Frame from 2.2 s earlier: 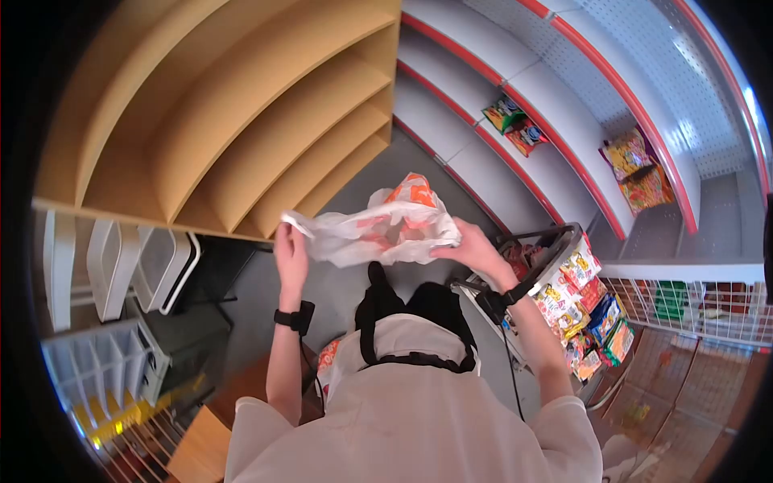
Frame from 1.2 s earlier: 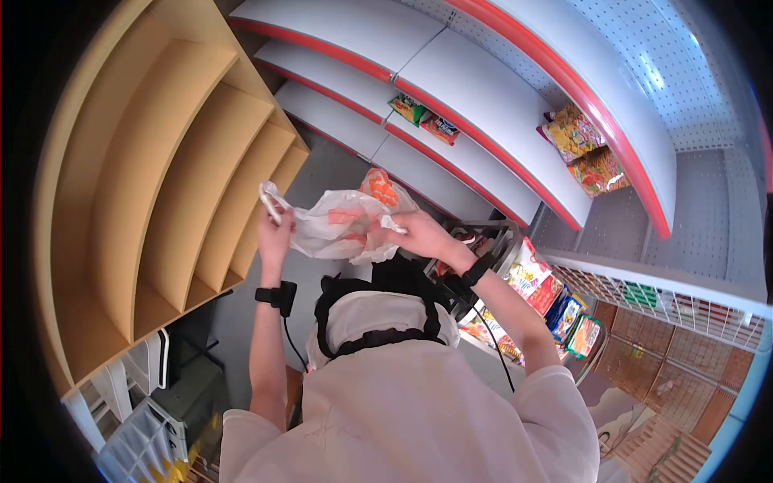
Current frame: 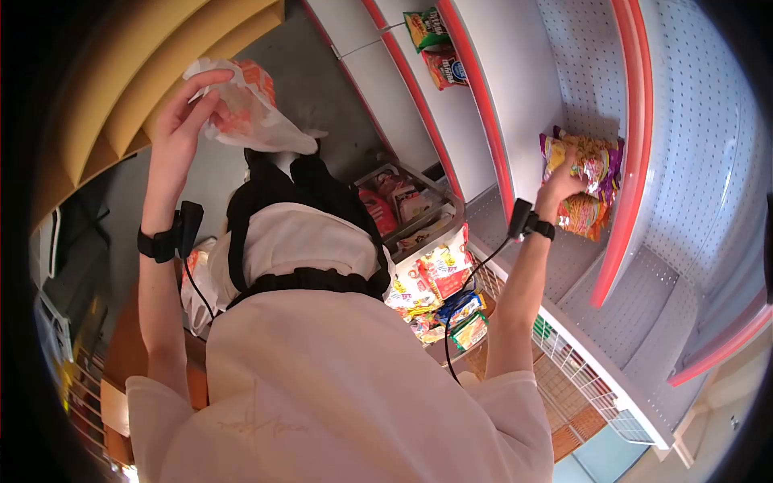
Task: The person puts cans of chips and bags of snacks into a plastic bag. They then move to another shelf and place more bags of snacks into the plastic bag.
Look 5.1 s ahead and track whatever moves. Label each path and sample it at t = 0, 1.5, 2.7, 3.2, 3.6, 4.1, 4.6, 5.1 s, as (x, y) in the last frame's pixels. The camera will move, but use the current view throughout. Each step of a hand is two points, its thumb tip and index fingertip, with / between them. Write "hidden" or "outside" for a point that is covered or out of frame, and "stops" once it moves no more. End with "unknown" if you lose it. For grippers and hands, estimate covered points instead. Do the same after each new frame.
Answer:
white plastic bag with orange print: (251, 111) (281, 149) (230, 167) (241, 151) (260, 164) (297, 170) (362, 159) (381, 152)
purple and yellow snack bag: (577, 164) (385, 92) (236, 166) (256, 148) (269, 159) (292, 166) (354, 141) hidden
purple and yellow snack bag: hidden (588, 162) (588, 162) (588, 162) (590, 165) (587, 169) (486, 136) (314, 101)
left hand: (214, 94)/(232, 76) (289, 154)/(313, 86) (129, 176)/(160, 116) (141, 173)/(156, 115) (156, 187)/(166, 123) (206, 182)/(216, 105) (319, 155)/(342, 63) (329, 145)/outside
right hand: (571, 147)/(583, 162) (362, 121)/(419, 81) (511, 121)/(522, 119) (564, 166)/(585, 143) (595, 143)/(584, 172) (582, 150)/(589, 155) (443, 121)/(474, 103) (300, 137)/(301, 98)

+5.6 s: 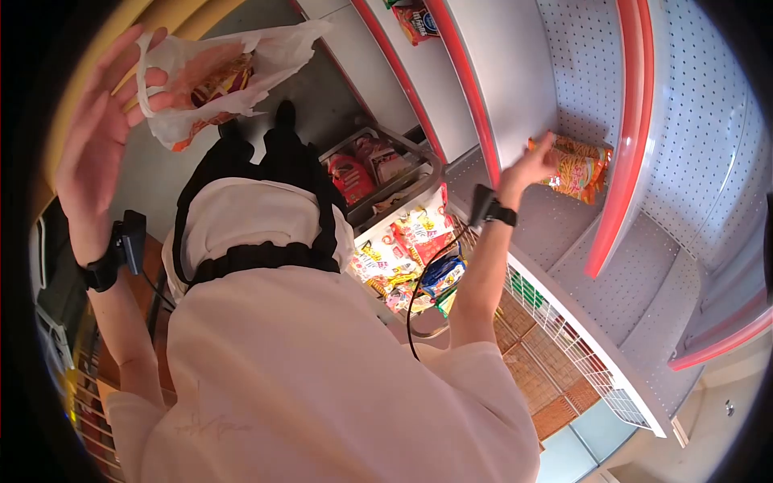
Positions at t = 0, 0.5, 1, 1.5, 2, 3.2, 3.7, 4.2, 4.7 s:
white plastic bag with orange print: (220, 82) (210, 79) (225, 67) (281, 114) (282, 119) (238, 102) (249, 72) outside (187, 19)
orange snack bag: (570, 168) (563, 174) (552, 176) (353, 86) (272, 103) (237, 100) (236, 72) hidden hidden
orange snack bag: hidden (576, 158) (576, 158) (576, 158) (576, 158) (580, 158) (509, 119) (248, 49) (240, 99)
left hand: (94, 93)/(147, 33) (89, 100)/(127, 50) (125, 72)/(171, 17) (246, 45)/outside (172, 134)/outside (106, 159)/(144, 71) (135, 106)/(189, 32) (143, 58)/outside (99, 113)/(153, 52)
right hand: (545, 134)/(551, 148) (560, 157)/(559, 199) (542, 169)/(560, 183) (335, 84)/(402, 42) (283, 107)/(294, 70) (571, 148)/(570, 162) (493, 131)/(522, 121) (253, 85)/(266, 44) (255, 117)/(277, 99)

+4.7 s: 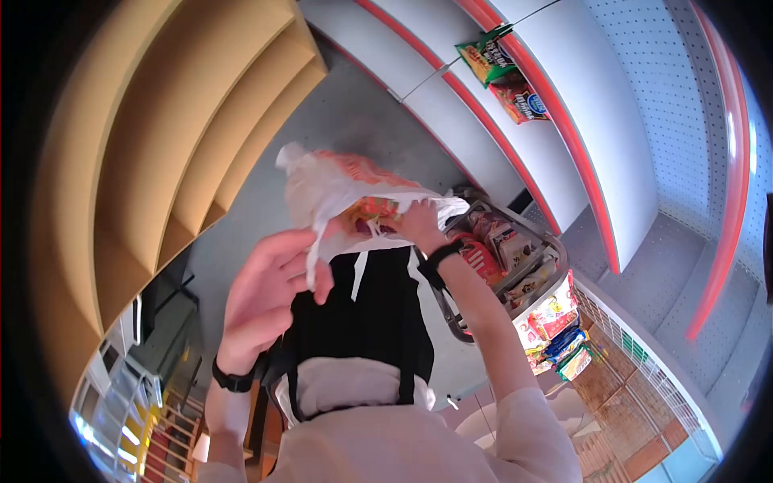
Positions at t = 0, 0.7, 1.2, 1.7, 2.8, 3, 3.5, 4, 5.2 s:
white plastic bag with orange print: (356, 199) (311, 176) (312, 178) (350, 157) (341, 141) (330, 150) (341, 153) (368, 149) (344, 154)
red chip bag: (521, 100) (521, 100) (521, 100) (521, 100) (521, 100) (521, 100) (516, 102) (474, 137) (346, 158)
left hand: (291, 327)/(318, 233) (284, 263)/(299, 220) (224, 238)/(247, 198) (271, 172)/(280, 166) (286, 175)/(290, 168) (272, 185)/(282, 179) (269, 188)/(281, 182) (332, 180)/(348, 178) (299, 189)/(317, 184)
right hand: (384, 219)/(401, 198) (362, 178)/(393, 167) (389, 173)/(392, 176) (425, 155)/(423, 156) (533, 122)/(549, 125) (557, 105)/(560, 117) (533, 103)/(534, 103) (487, 160)/(495, 142) (484, 55)/(493, 55)

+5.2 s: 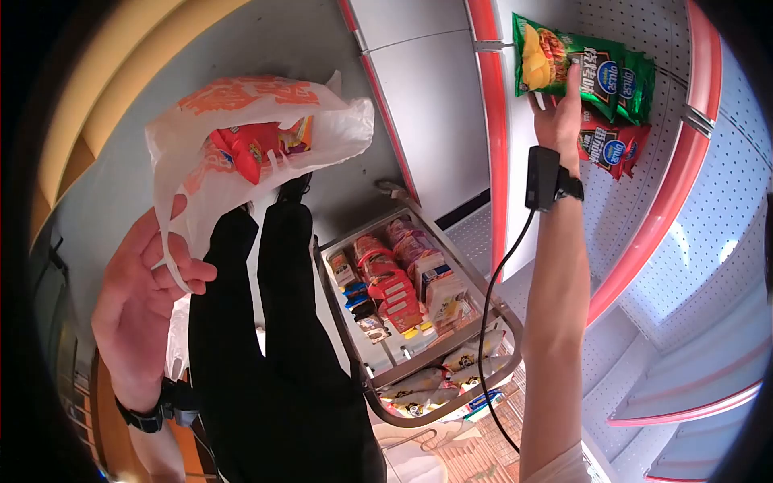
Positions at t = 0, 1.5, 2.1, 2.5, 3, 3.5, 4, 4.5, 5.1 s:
white plastic bag with orange print: (248, 139) (259, 151) (261, 161) (266, 159) (248, 164) (277, 173) (270, 163) (260, 123) (215, 139)
red chip bag: (251, 145) (256, 164) (248, 171) (252, 167) (254, 173) hidden hidden hidden hidden
green chip bag: (568, 66) (291, 147) (271, 143) (280, 145) (287, 152) (338, 161) (296, 148) (276, 89) (239, 109)
red chip bag: (606, 144) (606, 144) (593, 136) (594, 143) (337, 215) (295, 189) (263, 177) (243, 126) (160, 155)
green chip bag: (630, 82) (630, 82) (630, 82) (630, 82) (630, 82) (630, 82) (630, 82) (538, 55) (555, 88)
left hand: (118, 256)/(174, 204) (116, 269)/(182, 205) (133, 262)/(181, 214) (135, 242)/(187, 203) (163, 280)/(220, 223) (222, 299)/(282, 232) (138, 263)/(209, 211) (122, 227)/(188, 189) (124, 216)/(180, 181)
right hand: (577, 69)/(565, 69) (348, 153)/(364, 126) (581, 127)/(571, 127) (567, 145)/(580, 139) (362, 217)/(380, 171) (303, 198)/(292, 157) (294, 182)/(299, 150) (504, 68)/(557, 42) (539, 108)/(568, 84)

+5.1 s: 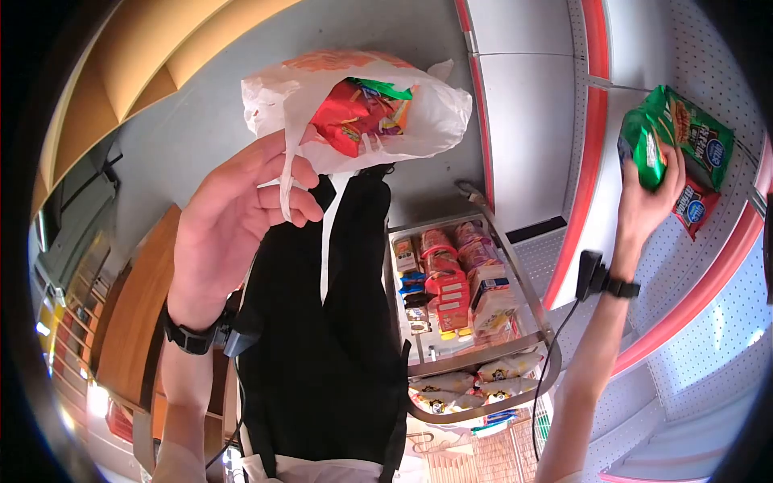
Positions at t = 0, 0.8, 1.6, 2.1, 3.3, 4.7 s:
white plastic bag with orange print: (356, 111) (387, 116) (407, 112) (424, 116) (417, 115) (391, 106)
red chip bag: (348, 118) hidden (404, 130) (427, 107) (441, 138) hidden
green chip bag: (646, 139) (384, 119) (486, 116) (520, 136) (449, 115) (518, 63)
red chip bag: (693, 205) (693, 205) (693, 205) (689, 203) (686, 218) (356, 109)
left hand: (240, 157)/(304, 139) (294, 213)/(352, 173) (235, 163)/(289, 140) (264, 158)/(307, 138) (287, 169)/(339, 149) (197, 250)/(286, 187)
right hand: (633, 160)/(663, 145) (335, 157)/(370, 107) (679, 193)/(663, 207) (683, 200)/(673, 169) (657, 224)/(658, 211) (414, 120)/(435, 90)

